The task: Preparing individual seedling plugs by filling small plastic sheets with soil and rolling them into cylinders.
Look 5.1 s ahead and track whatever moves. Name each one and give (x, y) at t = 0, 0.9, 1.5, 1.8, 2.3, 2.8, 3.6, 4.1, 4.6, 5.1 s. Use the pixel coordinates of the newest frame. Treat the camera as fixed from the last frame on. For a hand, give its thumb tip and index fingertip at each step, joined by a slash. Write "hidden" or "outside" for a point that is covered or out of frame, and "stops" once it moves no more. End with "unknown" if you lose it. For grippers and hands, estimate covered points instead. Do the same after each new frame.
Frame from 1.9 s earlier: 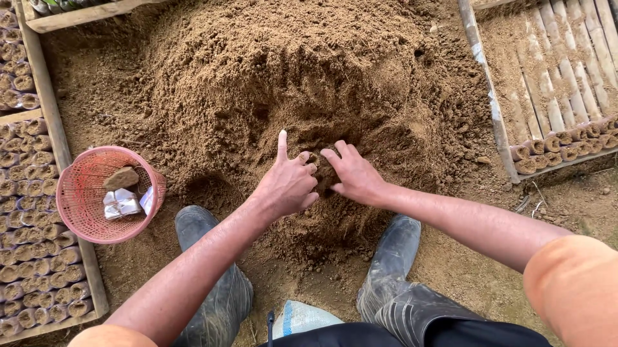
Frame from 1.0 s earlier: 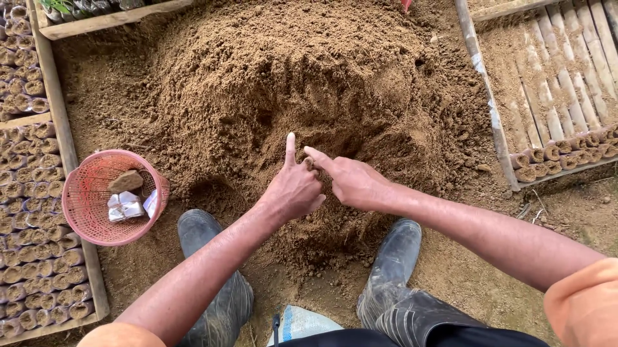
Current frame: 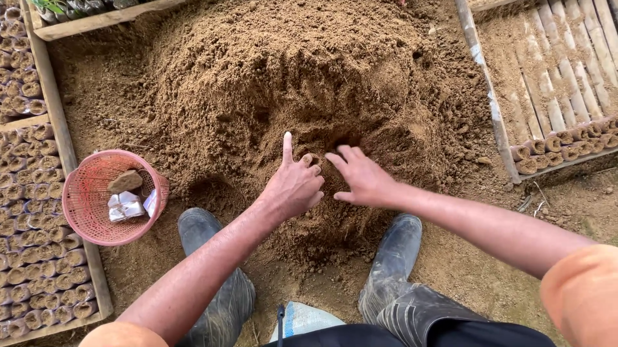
small soil-filled plastic seedling plug: (313, 160) (311, 161) (313, 162) (309, 169) (317, 166) (343, 153) (301, 140) (248, 156) (261, 158) (293, 159)
left hand: (319, 192)/(310, 182) (315, 192)/(306, 184) (317, 194)/(308, 184) (316, 191)/(313, 179) (310, 184)/(316, 179) (299, 137)/(316, 152) (280, 126)/(305, 122) (231, 143)/(251, 142) (245, 141)/(265, 144) (279, 138)/(304, 149)
right hand: (337, 196)/(328, 153) (329, 170)/(308, 156) (339, 172)/(327, 149) (330, 170)/(305, 156) (328, 167)/(314, 155) (351, 157)/(345, 131) (361, 136)/(359, 114) (311, 139)/(311, 112) (308, 149)/(328, 132) (340, 166)/(337, 152)

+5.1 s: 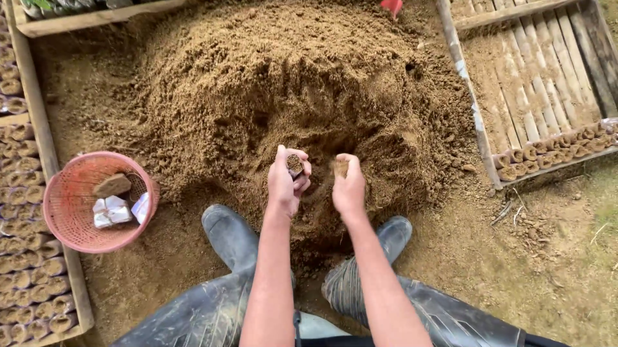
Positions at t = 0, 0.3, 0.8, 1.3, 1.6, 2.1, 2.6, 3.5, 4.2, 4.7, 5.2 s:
small soil-filled plastic seedling plug: (295, 165) (311, 166) (315, 160) (315, 161) (312, 156) (312, 157) (308, 154) (304, 158) (299, 160) (283, 159) (284, 162)
left hand: (281, 144)/(306, 155) (293, 144)/(322, 156) (298, 136)/(320, 147) (301, 150)/(321, 142) (299, 146)/(320, 143) (300, 141)/(318, 155) (295, 140)/(314, 144) (284, 143)/(309, 148) (287, 142)/(304, 147) (269, 145)/(286, 148) (275, 149)/(291, 154)
right hand: (338, 172)/(335, 158) (348, 153)/(348, 140) (341, 152)/(334, 134) (329, 153)/(326, 152) (329, 153)/(323, 149) (321, 160)/(316, 160) (314, 164)/(312, 163) (321, 159)/(308, 166) (336, 163)/(298, 148) (321, 169)/(318, 149) (341, 161)/(339, 151)

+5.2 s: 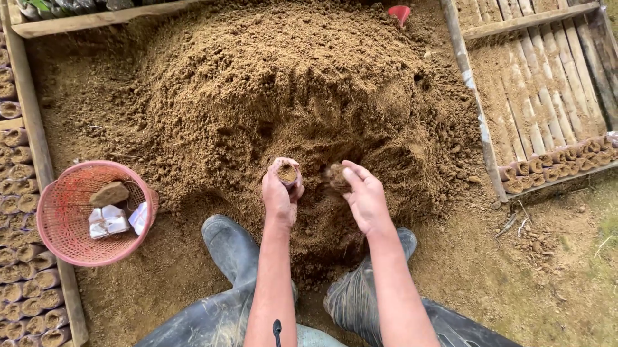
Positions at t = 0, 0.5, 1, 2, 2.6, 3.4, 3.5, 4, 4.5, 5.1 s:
small soil-filled plastic seedling plug: (288, 175) (310, 176) (314, 175) (310, 180) (312, 182) (301, 175) (302, 174) (300, 171) (300, 168) (306, 172)
left hand: (278, 162)/(295, 167) (302, 162)/(315, 165) (303, 155)/(318, 160) (312, 159)/(322, 183) (309, 161)/(320, 173) (291, 159)/(308, 163) (292, 160)/(309, 164) (291, 158)/(310, 162) (291, 154)/(312, 157) (293, 159)/(315, 163)
right hand: (346, 175)/(343, 164) (369, 156)/(350, 144) (336, 182)/(318, 161) (320, 186)/(322, 183) (335, 183)/(316, 169) (334, 188)/(301, 163) (333, 190)/(302, 163) (329, 188)/(300, 165) stops

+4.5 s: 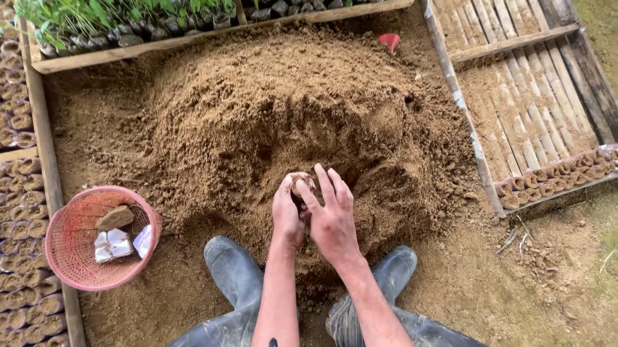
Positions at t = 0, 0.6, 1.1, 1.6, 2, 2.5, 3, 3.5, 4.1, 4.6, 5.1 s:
small soil-filled plastic seedling plug: (299, 188) (305, 192) (301, 195) (303, 196) (282, 193) (284, 194) (304, 196) (315, 195) (309, 193) stops
left hand: (290, 175)/(310, 177) (292, 179)/(313, 182) (291, 180)/(311, 184) (289, 177)/(309, 186) (270, 177)/(292, 182) (270, 182)/(279, 181) (291, 181)/(306, 186) (300, 186)/(318, 188) stops
right hand: (325, 205)/(296, 182) (327, 207)/(296, 186) (324, 206)/(302, 188) (319, 208)/(294, 194) (312, 217)/(319, 184) (355, 188)/(344, 179) (364, 182)/(348, 167) (339, 200)/(341, 166) (319, 214)/(312, 187) (309, 219)/(298, 194) (309, 215)/(306, 183)

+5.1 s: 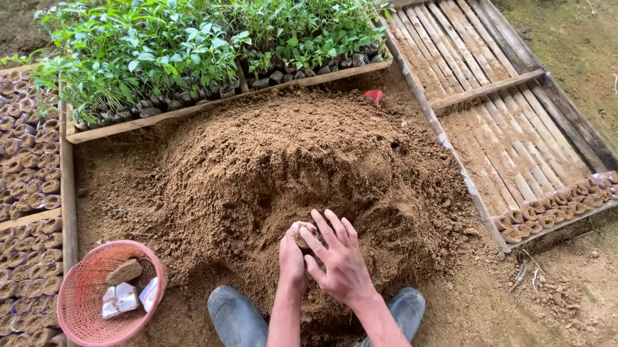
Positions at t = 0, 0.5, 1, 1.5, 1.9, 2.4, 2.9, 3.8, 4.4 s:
left hand: (298, 225)/(312, 230) (298, 226)/(316, 230) (300, 229)/(316, 234) (294, 228)/(313, 232) (295, 228)/(312, 232) (294, 225)/(311, 232) (283, 228)/(303, 234) (303, 227)/(321, 233) (305, 229)/(323, 230)
right hand: (306, 258)/(302, 227) (308, 255)/(302, 228) (309, 256)/(306, 227) (308, 255)/(297, 232) (305, 256)/(302, 230) (313, 255)/(305, 230) (352, 246)/(346, 231) (337, 239)/(321, 218) (314, 257)/(304, 233)

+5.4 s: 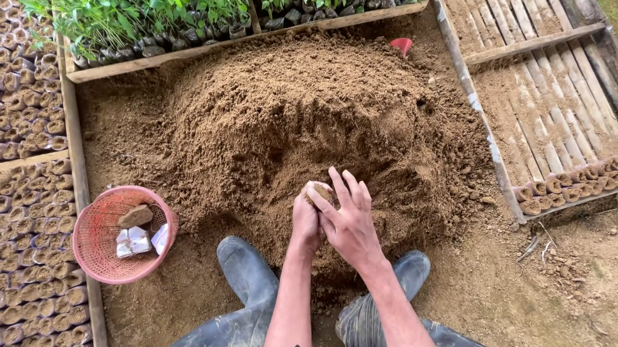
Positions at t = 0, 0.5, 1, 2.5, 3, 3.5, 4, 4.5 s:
small soil-filled plastic seedling plug: (318, 196) (314, 199) (312, 197) (362, 167) (419, 142) (551, 61) outside outside
left hand: (313, 182)/(329, 188) (310, 183)/(327, 189) (308, 184)/(326, 189) (310, 179)/(321, 179) (321, 187)/(329, 176) (406, 173)/(384, 172) (419, 239)/(431, 219) (433, 223)/(442, 209)
right hand: (321, 212)/(307, 190) (319, 213)/(312, 186) (320, 211)/(306, 188) (357, 191)/(355, 177) (412, 176)/(413, 159) (522, 79)/(518, 70) outside outside

